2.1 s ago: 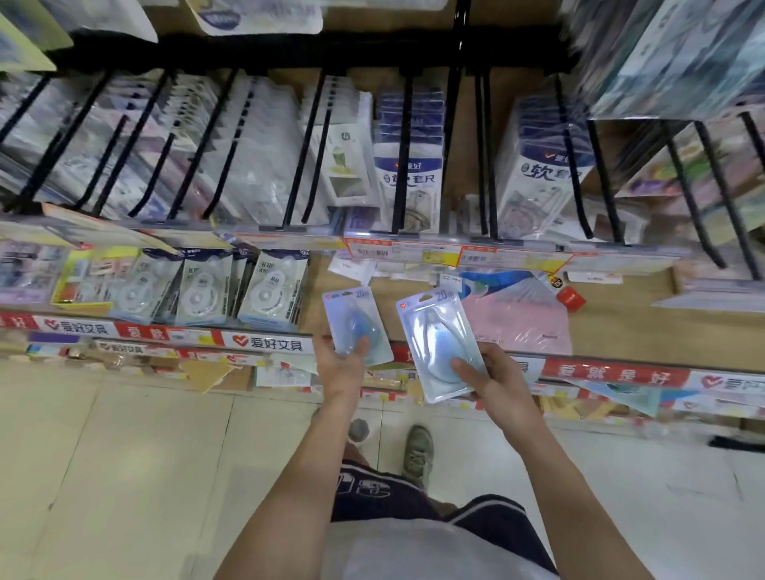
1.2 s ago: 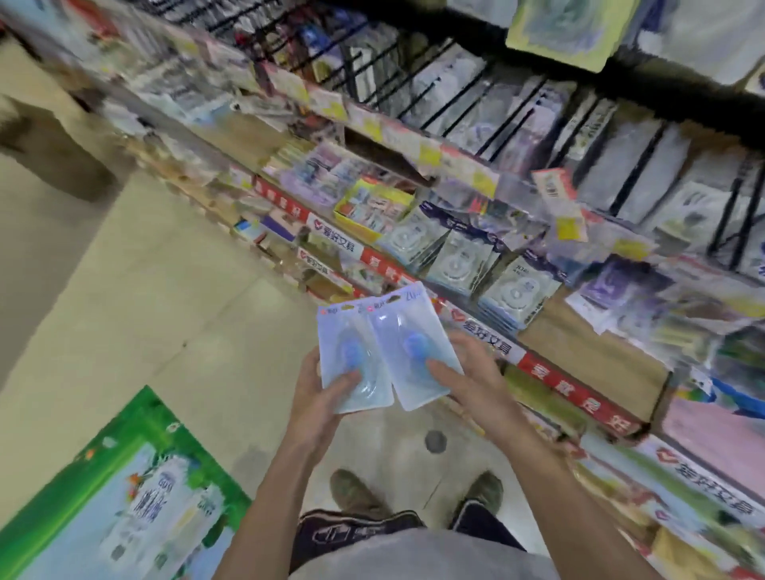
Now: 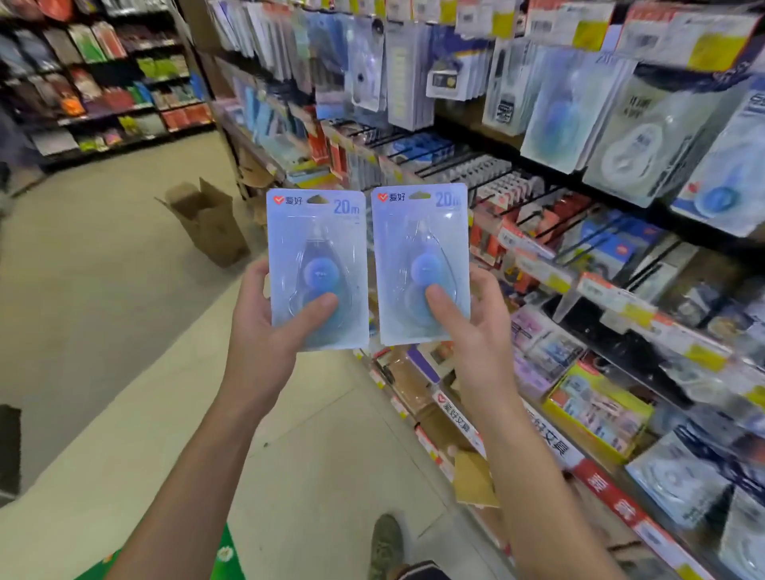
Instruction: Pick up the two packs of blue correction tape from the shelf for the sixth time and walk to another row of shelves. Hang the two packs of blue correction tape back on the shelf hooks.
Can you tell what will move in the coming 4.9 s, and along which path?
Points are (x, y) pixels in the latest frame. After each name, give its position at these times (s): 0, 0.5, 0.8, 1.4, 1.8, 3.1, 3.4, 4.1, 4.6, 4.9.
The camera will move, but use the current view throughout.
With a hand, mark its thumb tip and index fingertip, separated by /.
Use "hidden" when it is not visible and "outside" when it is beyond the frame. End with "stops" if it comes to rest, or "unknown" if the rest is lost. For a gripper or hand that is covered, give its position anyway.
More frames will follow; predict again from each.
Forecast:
blue correction tape pack: (421, 263) (448, 140) (494, 116) (502, 58) (505, 67) (536, 85) (539, 91) (543, 89) hidden hidden
blue correction tape pack: (318, 269) (358, 166) (411, 156) (438, 116) (445, 118) (460, 137) (461, 137) (470, 129) (518, 116) (527, 109)
left hand: (333, 301)/(303, 257) (368, 188)/(350, 155) (418, 179)/(407, 152) (440, 138)/(436, 105) (439, 131)/(447, 111) (453, 152)/(459, 127) (452, 154)/(462, 126) (458, 146)/(471, 119) (506, 132)/(516, 110) (516, 128)/(523, 101)
right hand: (430, 287)/(445, 268) (456, 180)/(470, 180) (506, 157)/(522, 162) (525, 108)/(548, 108) (530, 118)/(555, 115) (545, 130)/(556, 143) (545, 136)/(557, 159) (546, 203)/(549, 219) (532, 215)/(585, 244) (533, 232)/(576, 261)

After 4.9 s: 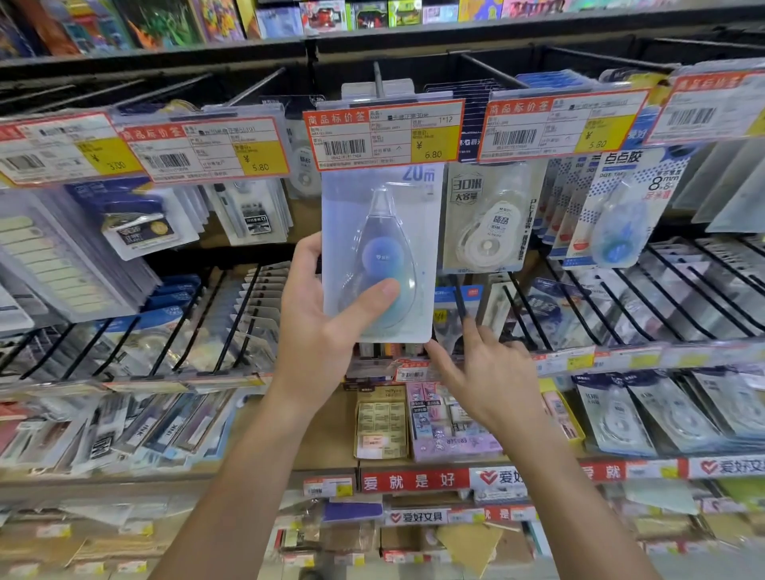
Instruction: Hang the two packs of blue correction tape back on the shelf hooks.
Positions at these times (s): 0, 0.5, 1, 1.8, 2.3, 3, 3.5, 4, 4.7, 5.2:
blue correction tape pack: (380, 249) (384, 219) (387, 237) (379, 233) (390, 230) (387, 224) (386, 222) (382, 218) (395, 227) (395, 227)
left hand: (391, 283)/(359, 237) (402, 243)/(369, 206) (400, 262)/(391, 229) (367, 256)/(339, 238) (381, 252)/(346, 236) (384, 258)/(354, 263) (391, 261)/(360, 264) (379, 281)/(343, 274) (359, 411)/(330, 361) outside/(415, 543)
right hand: (429, 345)/(471, 336) (430, 341)/(471, 325) (429, 341)/(468, 328) (431, 342)/(472, 330) (432, 341)/(472, 334) (432, 342)/(468, 330) (433, 344)/(469, 329) (433, 343)/(468, 333) (435, 391)/(475, 355) outside/(539, 563)

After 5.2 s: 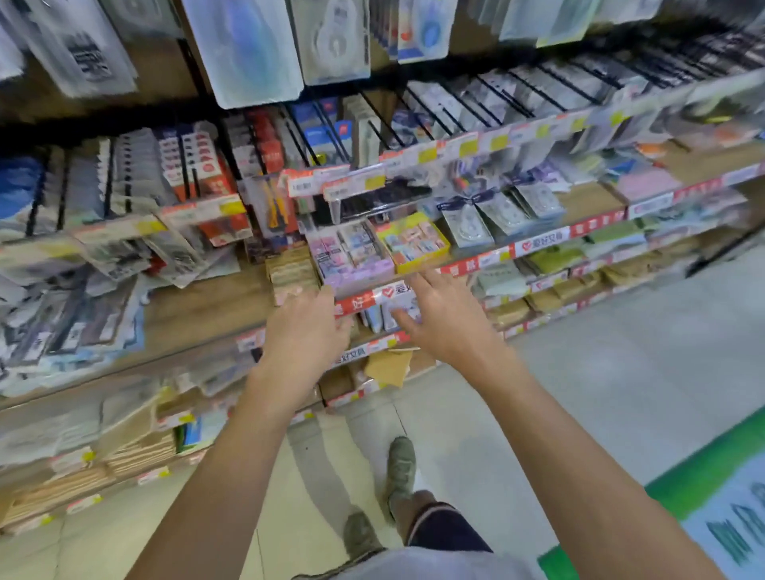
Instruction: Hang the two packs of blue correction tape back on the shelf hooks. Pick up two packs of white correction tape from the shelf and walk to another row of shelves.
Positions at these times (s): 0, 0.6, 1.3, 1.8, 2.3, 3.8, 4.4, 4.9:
white correction tape pack with navy header: (538, 200) (538, 200) (538, 200) (538, 200) (538, 200) (603, 186) (640, 169) (641, 168)
white correction tape pack with navy header: hidden hidden hidden hidden hidden (557, 185) (542, 192) (545, 193)
left hand: (349, 311)/(329, 298) (538, 277)/(520, 264) (592, 241)/(574, 234) (587, 205)/(569, 202) (550, 208)/(529, 205) (577, 203)/(559, 203) (555, 202)/(529, 209) (563, 205)/(522, 199)
right hand: (397, 306)/(413, 284) (555, 301)/(561, 288) (615, 255)/(618, 250) (612, 205)/(609, 205) (576, 190)/(571, 191) (613, 182)/(611, 184) (649, 167)/(651, 166) (656, 164)/(652, 167)

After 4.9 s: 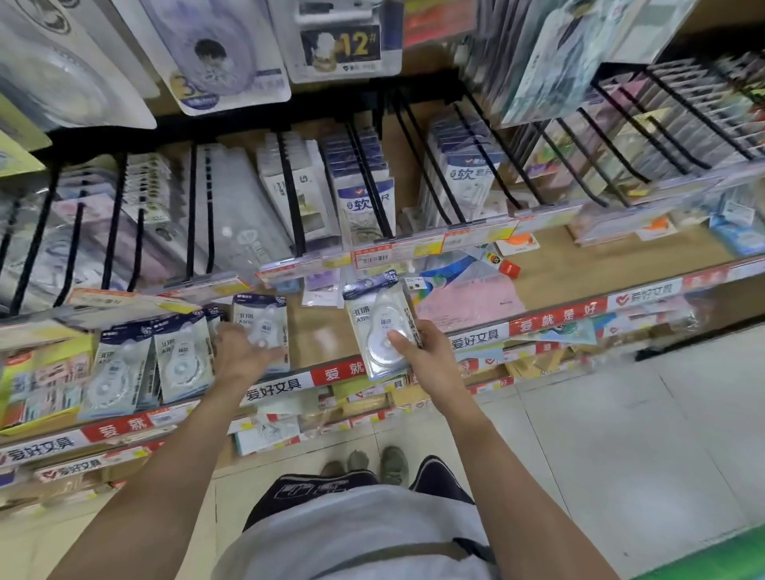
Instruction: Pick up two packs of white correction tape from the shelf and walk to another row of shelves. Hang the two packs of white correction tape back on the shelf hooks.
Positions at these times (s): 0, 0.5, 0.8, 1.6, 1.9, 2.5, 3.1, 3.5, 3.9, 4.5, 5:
white correction tape pack with navy header: (382, 326) (340, 340) (251, 380) outside outside outside outside outside outside outside outside
white correction tape pack with navy header: (261, 331) (261, 370) (161, 430) outside hidden hidden hidden outside outside outside outside
left hand: (288, 351)/(236, 332) (271, 384)/(250, 372) (187, 447)/(171, 427) outside outside unknown
right hand: (391, 331)/(397, 329) (348, 345)/(352, 340) (256, 385)/(260, 367) outside outside outside outside outside outside outside outside

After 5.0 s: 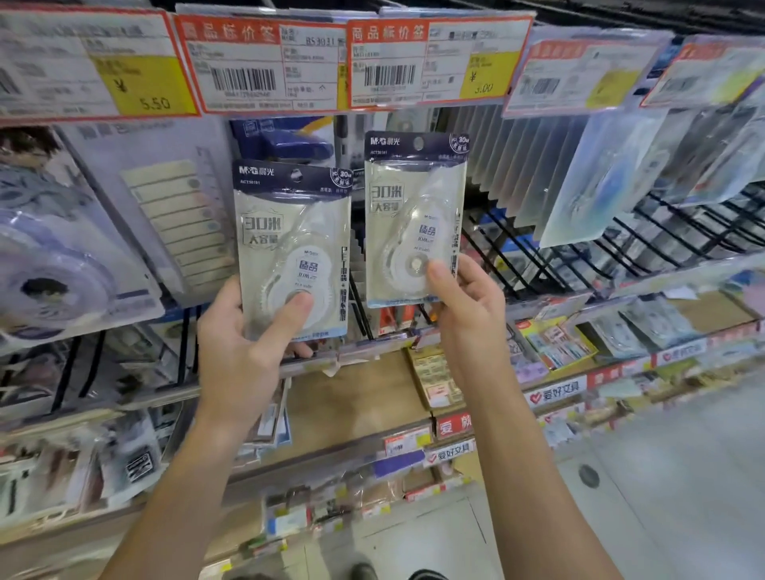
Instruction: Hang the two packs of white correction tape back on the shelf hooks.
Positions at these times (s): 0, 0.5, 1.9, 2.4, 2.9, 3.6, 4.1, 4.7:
white correction tape pack with navy header: (414, 219) (431, 205) (431, 199) (420, 188) (434, 181) (419, 203) (409, 198) (462, 216)
white correction tape pack with navy header: (293, 251) (286, 256) (316, 254) (311, 258) (314, 255) (303, 258) (307, 257) (315, 270)
left hand: (305, 299)/(295, 271) (298, 303)/(283, 276) (323, 296)/(313, 266) (320, 300)/(310, 268) (322, 299)/(314, 267) (314, 302)/(302, 273) (316, 302)/(307, 270) (326, 316)/(314, 285)
right hand: (431, 263)/(420, 246) (443, 253)/(435, 236) (456, 235)/(447, 217) (449, 231)/(439, 211) (459, 222)/(450, 203) (447, 242)/(432, 226) (438, 235)/(423, 221) (489, 247)/(469, 235)

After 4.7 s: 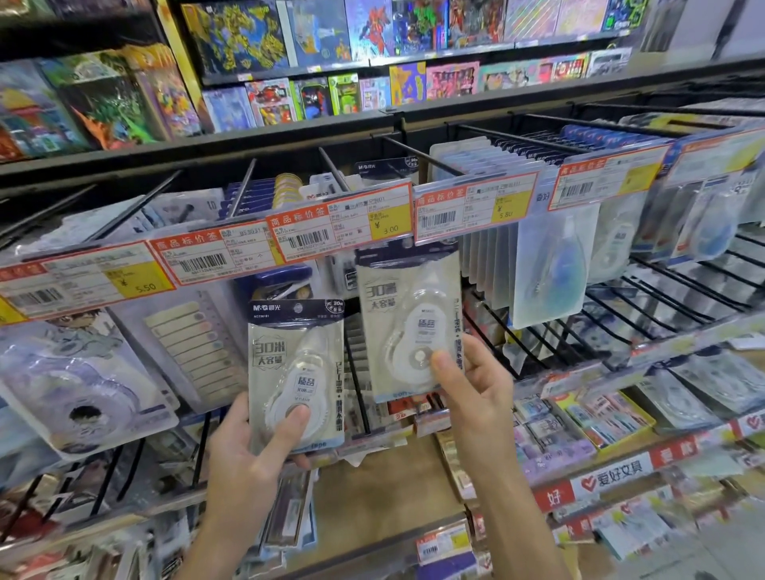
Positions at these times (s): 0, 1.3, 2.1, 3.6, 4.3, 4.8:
white correction tape pack with navy header: (411, 319) (463, 283) (455, 282) (411, 245) (395, 239) (389, 236)
white correction tape pack with navy header: (296, 375) (339, 361) (341, 369) (337, 357) (340, 345) (318, 363)
left hand: (305, 419)/(298, 388) (345, 402)/(339, 376) (346, 409)/(338, 379) (341, 396)/(331, 371) (346, 383)/(334, 361) (328, 401)/(317, 376)
right hand: (435, 346)/(424, 333) (483, 311)/(471, 297) (474, 317)/(465, 306) (420, 263)/(429, 265) (404, 250)/(413, 255) (400, 238)/(410, 242)

